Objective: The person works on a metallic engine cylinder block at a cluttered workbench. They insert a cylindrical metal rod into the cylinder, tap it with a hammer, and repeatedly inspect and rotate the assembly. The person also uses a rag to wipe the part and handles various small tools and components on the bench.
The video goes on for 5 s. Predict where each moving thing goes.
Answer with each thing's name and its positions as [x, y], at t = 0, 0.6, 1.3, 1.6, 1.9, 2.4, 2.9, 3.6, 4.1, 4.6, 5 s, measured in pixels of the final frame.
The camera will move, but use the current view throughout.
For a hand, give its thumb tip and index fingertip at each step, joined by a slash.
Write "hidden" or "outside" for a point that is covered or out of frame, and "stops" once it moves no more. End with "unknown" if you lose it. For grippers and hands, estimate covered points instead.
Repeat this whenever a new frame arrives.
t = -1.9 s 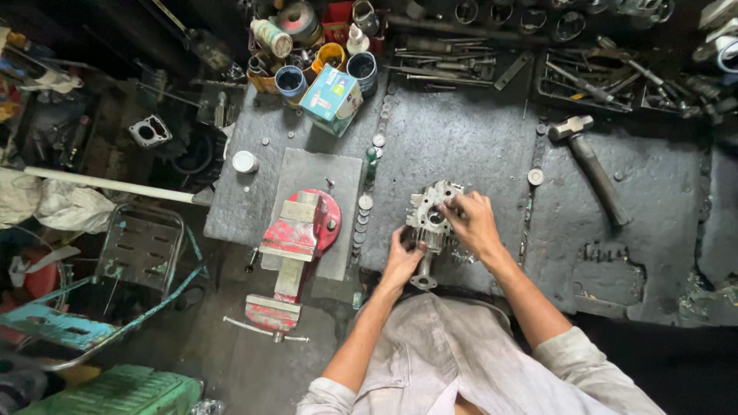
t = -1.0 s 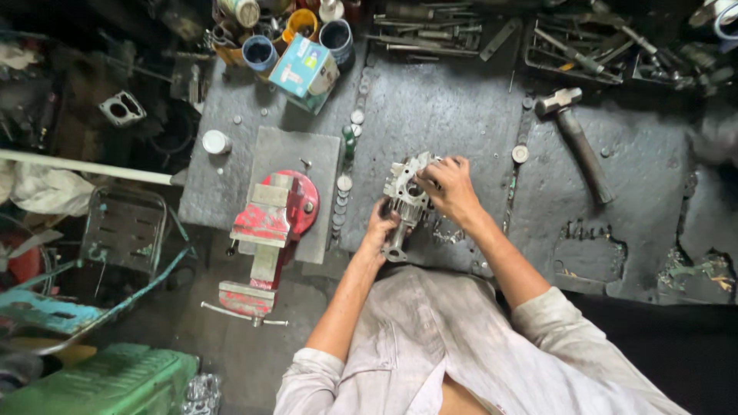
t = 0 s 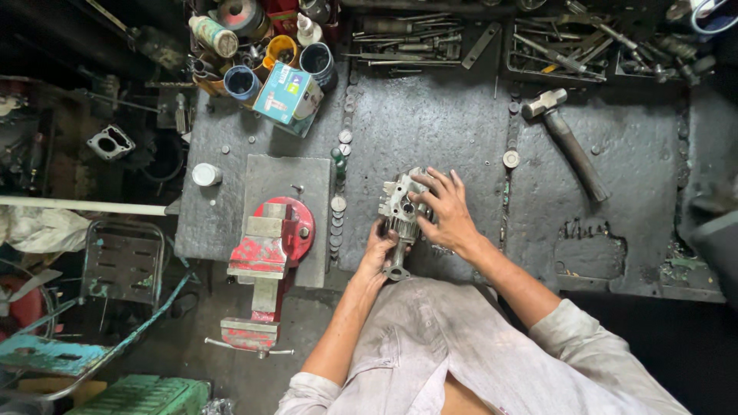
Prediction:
left hand: [393, 229]/[390, 214] [396, 228]/[392, 218] [398, 227]/[397, 221] [398, 224]/[400, 219] [398, 225]/[397, 220] [400, 229]/[395, 221] [401, 228]/[391, 221] [402, 232]/[397, 225] stops
right hand: [419, 217]/[412, 200] [409, 221]/[410, 206] [412, 212]/[410, 198] [412, 217]/[409, 197] [414, 215]/[411, 196] [415, 212]/[409, 196] [408, 213]/[409, 202] [409, 211]/[410, 194] [548, 92]/[549, 92] [411, 201]/[419, 194] [412, 203]/[415, 196]

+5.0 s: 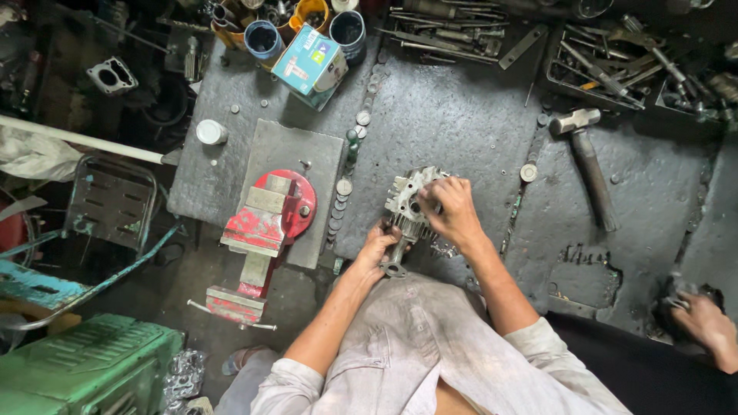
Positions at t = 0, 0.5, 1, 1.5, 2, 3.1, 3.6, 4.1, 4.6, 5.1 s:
silver finned engine cylinder head: [413, 206] [413, 205] [417, 201] [414, 203] [417, 198] [423, 200] [419, 209] [409, 212] [378, 235] [266, 284]
small engine valve: hidden hidden hidden hidden hidden [487, 132] [326, 149] [324, 156] stops
left hand: [401, 231]/[397, 223] [401, 232]/[398, 222] [402, 228]/[398, 222] [402, 229]/[403, 225] [403, 225]/[404, 218] [405, 232]/[402, 223] [402, 224]/[399, 221] [348, 239]/[340, 231] [301, 261]/[297, 247] [143, 285]/[158, 278]
right hand: [421, 204]/[426, 197] [426, 221]/[419, 207] [422, 216]/[421, 200] [422, 220]/[419, 208] [416, 215]/[419, 201] [477, 132]/[469, 114] [325, 159]/[324, 153] [432, 195]/[430, 184] [411, 210]/[401, 217] [313, 257]/[308, 257]

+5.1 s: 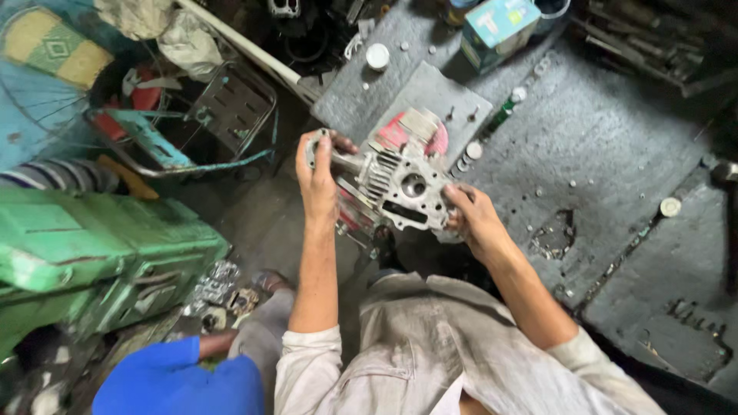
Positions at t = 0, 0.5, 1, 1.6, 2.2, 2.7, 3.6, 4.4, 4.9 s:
silver finned engine cylinder head: [407, 188] [378, 174] [374, 180] [373, 172] [368, 176] [371, 177] [371, 167] [379, 164] [377, 166]
steel handle of the red vise: [355, 240] [355, 240] [355, 240] [339, 227] [334, 244] [364, 249] [336, 229] stops
left hand: [327, 135]/[335, 137] [311, 100]/[327, 107] [305, 127]/[310, 123] [344, 216]/[342, 211] [347, 239]/[296, 211] [386, 264]/[370, 236] [318, 203]/[321, 191] [339, 219]/[346, 214] [318, 199]/[333, 191]
right hand: [451, 186]/[439, 188] [427, 194]/[431, 193] [401, 206]/[402, 190] [393, 202]/[395, 175] [392, 204]/[394, 179] [395, 204]/[397, 179] [396, 189]/[389, 186] [406, 184]/[394, 182] [403, 186]/[391, 185]

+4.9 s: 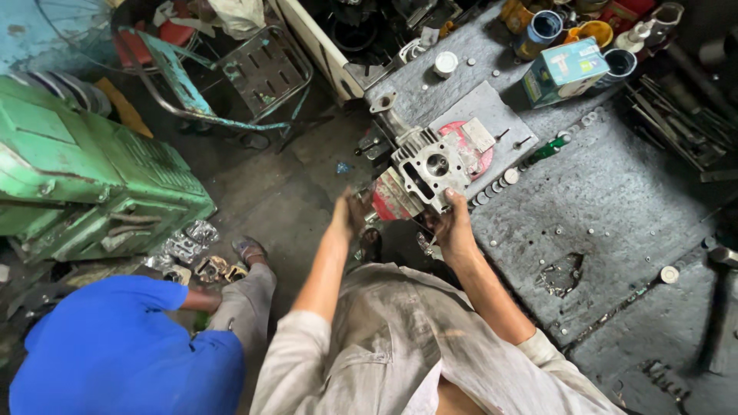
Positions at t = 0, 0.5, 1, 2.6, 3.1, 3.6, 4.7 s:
silver finned engine cylinder head: [430, 167] [437, 167] [438, 165] [421, 190] [428, 161] [421, 158] [437, 157]
left hand: [348, 185]/[363, 181] [401, 219]/[382, 221] [417, 195]/[417, 203] [426, 260]/[414, 262] unknown
right hand: [453, 193]/[436, 189] [457, 192]/[438, 185] [454, 193]/[435, 181] [439, 211]/[422, 213] [440, 193]/[439, 165] [428, 193]/[434, 173] [446, 188]/[438, 172]

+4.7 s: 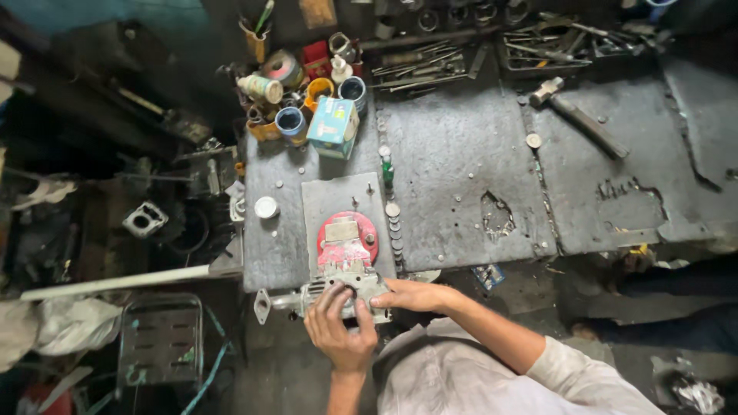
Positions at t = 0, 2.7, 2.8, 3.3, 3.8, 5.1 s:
silver finned engine cylinder head: [343, 295] [330, 314] [324, 317] [324, 321] [327, 318] [333, 319]
left hand: [358, 302]/[345, 294] [298, 296]/[291, 300] [297, 300]/[290, 303] [301, 309]/[292, 313] [306, 311]/[297, 314] [312, 305]/[301, 310]
right hand: [374, 301]/[356, 287] [525, 44]/[523, 42] [524, 45]/[524, 42] [578, 15]/[579, 4] [550, 61]/[555, 44] [536, 70]/[536, 56]

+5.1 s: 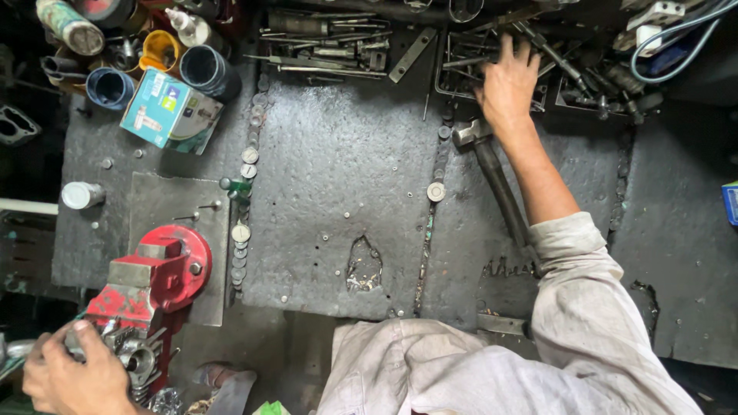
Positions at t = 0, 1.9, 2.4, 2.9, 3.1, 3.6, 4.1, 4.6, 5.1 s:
small round metal cutter: hidden hidden hidden hidden hidden hidden [415, 113] [363, 159] [363, 159]
right hand: [478, 92]/[483, 73] [500, 89]/[478, 72] [479, 98]/[460, 85] [465, 90]/[443, 85] [462, 90]/[446, 86] [473, 87]/[444, 77] [413, 131]/[409, 113] [351, 89]/[343, 62] [331, 63]/[312, 45]

